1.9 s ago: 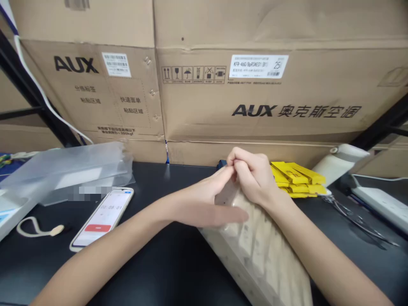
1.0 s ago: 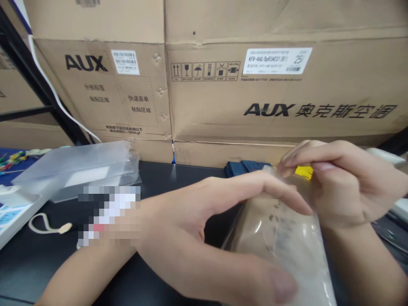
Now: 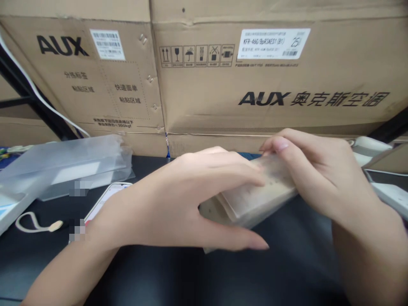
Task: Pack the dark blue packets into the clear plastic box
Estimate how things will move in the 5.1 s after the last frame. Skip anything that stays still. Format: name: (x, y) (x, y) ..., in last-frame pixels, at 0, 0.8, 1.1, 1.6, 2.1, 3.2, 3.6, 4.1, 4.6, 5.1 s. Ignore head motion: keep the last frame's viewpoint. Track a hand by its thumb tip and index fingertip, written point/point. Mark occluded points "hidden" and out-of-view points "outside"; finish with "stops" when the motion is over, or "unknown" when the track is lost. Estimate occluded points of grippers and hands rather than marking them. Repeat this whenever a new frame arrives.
clear box filled with beige packets: (249, 202) (224, 165) (219, 161) (197, 151) (183, 142) (201, 140) stops
clear plastic box with white label: (64, 162) (64, 162) (64, 162) (64, 162) (64, 162) (64, 162) (64, 162) (63, 166) (55, 167) (199, 197)
left hand: (261, 240)/(273, 197) (214, 168)/(211, 138) (206, 173)/(209, 149) (189, 161)/(190, 142) (174, 154)/(173, 134) (192, 154)/(182, 134) (180, 143)/(161, 117) (119, 168)/(113, 151) (95, 154)/(101, 149) (239, 214)/(239, 209)
right hand: (275, 142)/(268, 160) (240, 157)/(237, 134) (246, 149)/(248, 126) (271, 131)/(271, 123) (271, 131)/(269, 127) (271, 131)/(270, 125) (268, 134)/(266, 127) (263, 137)/(258, 133) (295, 132)/(292, 123) (252, 172)/(241, 173)

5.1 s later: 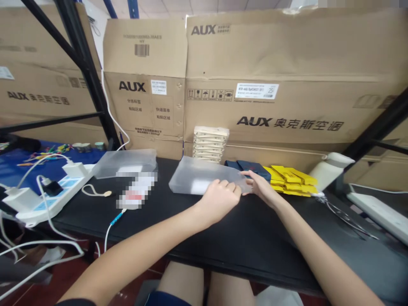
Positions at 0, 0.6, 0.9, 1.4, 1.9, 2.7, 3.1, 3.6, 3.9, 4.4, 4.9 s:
clear plastic box with white label: (207, 178) (204, 196) (205, 198) (210, 205) (212, 204) (204, 194) (205, 186) (202, 187) (203, 188) (217, 202) (225, 205)
dark blue packet: (252, 167) (252, 167) (252, 167) (252, 167) (250, 169) (256, 186) (249, 187) (242, 195) (231, 197) (213, 202) (214, 201)
left hand: (234, 195)/(235, 194) (194, 175)/(184, 165) (188, 171)/(183, 166) (192, 172)/(193, 172) (194, 175)/(194, 173) (188, 170)/(187, 166) (186, 167)/(184, 162) (186, 166)/(184, 160) (187, 167)/(184, 161) (198, 174)/(196, 169) (204, 176)/(201, 169)
right hand: (245, 171)/(239, 174) (239, 188)/(233, 185) (237, 190)/(233, 196) (247, 176)/(248, 176) (235, 170)/(232, 165) (252, 176)/(258, 172) (248, 178)/(252, 181) (243, 193)/(239, 189) (241, 195)/(234, 192) (226, 195)/(217, 193) (223, 199)/(220, 200)

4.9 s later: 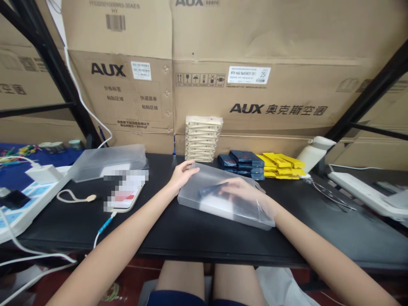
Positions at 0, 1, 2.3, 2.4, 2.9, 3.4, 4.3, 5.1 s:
clear plastic box with white label: (224, 196) (223, 198) (202, 195) (203, 196) (206, 200) (206, 199) (200, 186) (190, 177)
dark blue packet: (212, 193) (193, 184) hidden hidden hidden hidden hidden hidden
dark blue packet: (246, 157) (246, 157) (246, 157) (246, 157) (246, 157) (246, 157) (250, 155) (238, 174)
left hand: (200, 168)/(196, 162) (199, 169)/(200, 163) (183, 169)/(185, 165) (185, 169)/(186, 166) (188, 172)/(190, 167) (188, 171)/(190, 166) (181, 167)/(182, 161) (170, 163)/(172, 159)
right hand: (222, 190)/(218, 192) (190, 186)/(189, 174) (242, 162)/(235, 159) (230, 169)/(228, 161) (225, 171)/(223, 164) (230, 168)/(227, 162) (260, 151)/(262, 151) (239, 165)/(244, 166)

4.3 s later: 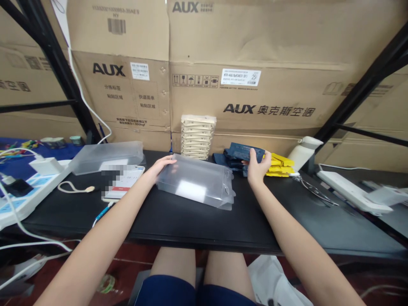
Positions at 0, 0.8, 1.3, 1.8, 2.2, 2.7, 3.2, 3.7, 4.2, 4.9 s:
clear plastic box with white label: (194, 181) (185, 173) (184, 171) (186, 172) (185, 170) (187, 170) (185, 169) (187, 168) (188, 168) (190, 169)
dark blue packet: (243, 153) (231, 171) (230, 166) (228, 166) (230, 165) (228, 166) (229, 171) (229, 168) (225, 170) (224, 172)
left hand: (177, 162)/(178, 157) (166, 159)/(168, 155) (166, 158)/(168, 154) stops
right hand: (250, 149)/(253, 149) (232, 162)/(236, 163) (226, 167)/(230, 163) (232, 158)/(231, 160) (234, 157)/(234, 158) (230, 157)/(230, 156) (228, 160)/(217, 164) (231, 157)/(221, 156) (223, 163)/(219, 162) (219, 167)/(216, 163)

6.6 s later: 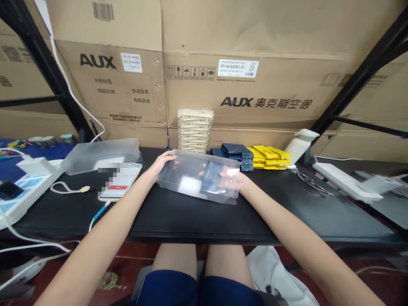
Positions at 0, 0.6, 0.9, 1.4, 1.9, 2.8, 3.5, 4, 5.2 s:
clear plastic box with white label: (198, 176) (222, 196) (221, 197) (222, 198) (221, 198) (200, 170) (194, 187) stops
dark blue packet: (211, 177) (197, 178) (196, 177) (191, 179) (186, 183) hidden hidden hidden hidden
left hand: (177, 158)/(178, 153) (198, 165)/(199, 159) (198, 164)/(199, 158) (198, 165)/(200, 160) (198, 166)/(200, 162) (176, 156)/(177, 153) (176, 160)/(179, 159) stops
right hand: (218, 175)/(205, 168) (195, 184)/(195, 171) (195, 185)/(196, 171) (195, 182)/(196, 161) (187, 186)/(189, 164) (233, 159)/(225, 159) (223, 164)/(220, 156) (223, 165)/(220, 161) (222, 165)/(217, 163)

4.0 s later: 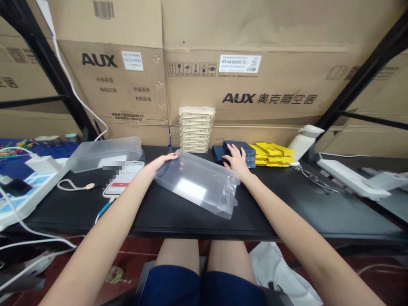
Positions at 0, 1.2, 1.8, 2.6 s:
dark blue packet: (219, 152) (220, 154) (220, 154) (225, 143)
right hand: (225, 162)/(222, 159) (224, 162)/(219, 161) (228, 159)/(222, 158) (235, 147)/(235, 148)

